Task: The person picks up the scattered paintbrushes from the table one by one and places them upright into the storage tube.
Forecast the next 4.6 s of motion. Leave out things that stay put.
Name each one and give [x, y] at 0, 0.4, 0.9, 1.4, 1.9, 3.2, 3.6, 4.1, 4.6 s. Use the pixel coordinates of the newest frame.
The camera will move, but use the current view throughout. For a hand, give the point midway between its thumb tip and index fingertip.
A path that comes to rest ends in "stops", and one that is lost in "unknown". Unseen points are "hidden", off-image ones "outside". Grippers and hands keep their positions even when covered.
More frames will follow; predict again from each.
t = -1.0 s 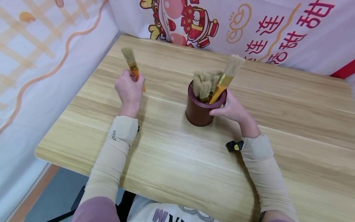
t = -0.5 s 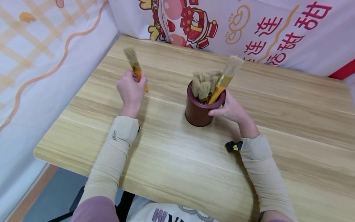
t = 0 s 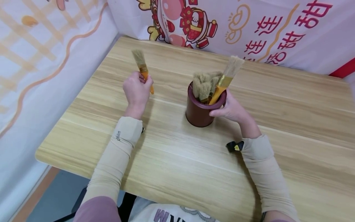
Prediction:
paintbrush with orange handle: [143, 70] [150, 72] [160, 72] [167, 69] [170, 69] [195, 65] [201, 69] hidden hidden
left hand: [145, 77] [152, 79] [161, 81] [169, 80] [173, 82] [201, 78] [204, 81] [202, 86] unknown

